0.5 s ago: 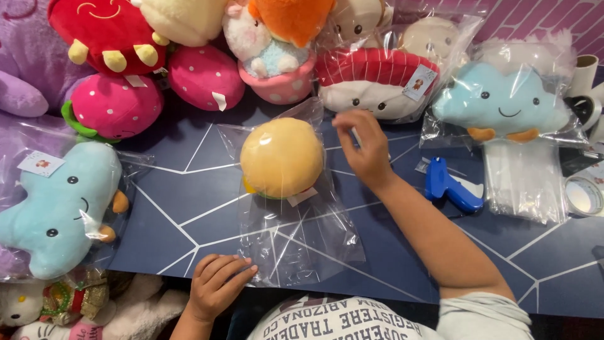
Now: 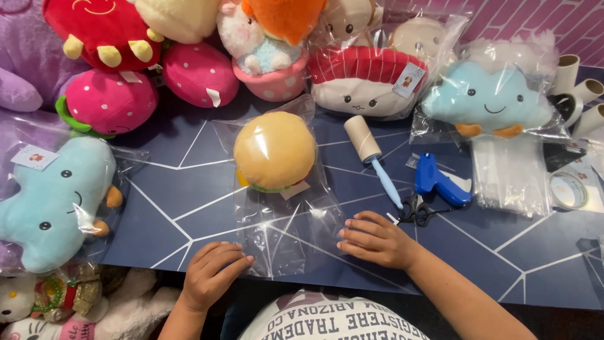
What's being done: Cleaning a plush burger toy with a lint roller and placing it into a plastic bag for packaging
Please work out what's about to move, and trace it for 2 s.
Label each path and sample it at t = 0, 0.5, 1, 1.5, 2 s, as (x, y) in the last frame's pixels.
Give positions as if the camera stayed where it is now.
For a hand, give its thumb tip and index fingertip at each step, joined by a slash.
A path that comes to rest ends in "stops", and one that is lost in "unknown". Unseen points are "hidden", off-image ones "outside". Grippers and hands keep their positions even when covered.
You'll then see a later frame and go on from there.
clear plastic bag: (283, 194) (282, 186) (278, 181) (279, 188) (276, 181)
left hand: (249, 258)/(249, 259) (243, 262)/(242, 255) (230, 245)/(239, 244) (253, 273)/(246, 249) (253, 242)/(259, 223)
right hand: (343, 243)/(339, 244) (354, 243)/(348, 241) (346, 228)/(345, 233) (335, 251)/(340, 230) (341, 222)/(317, 209)

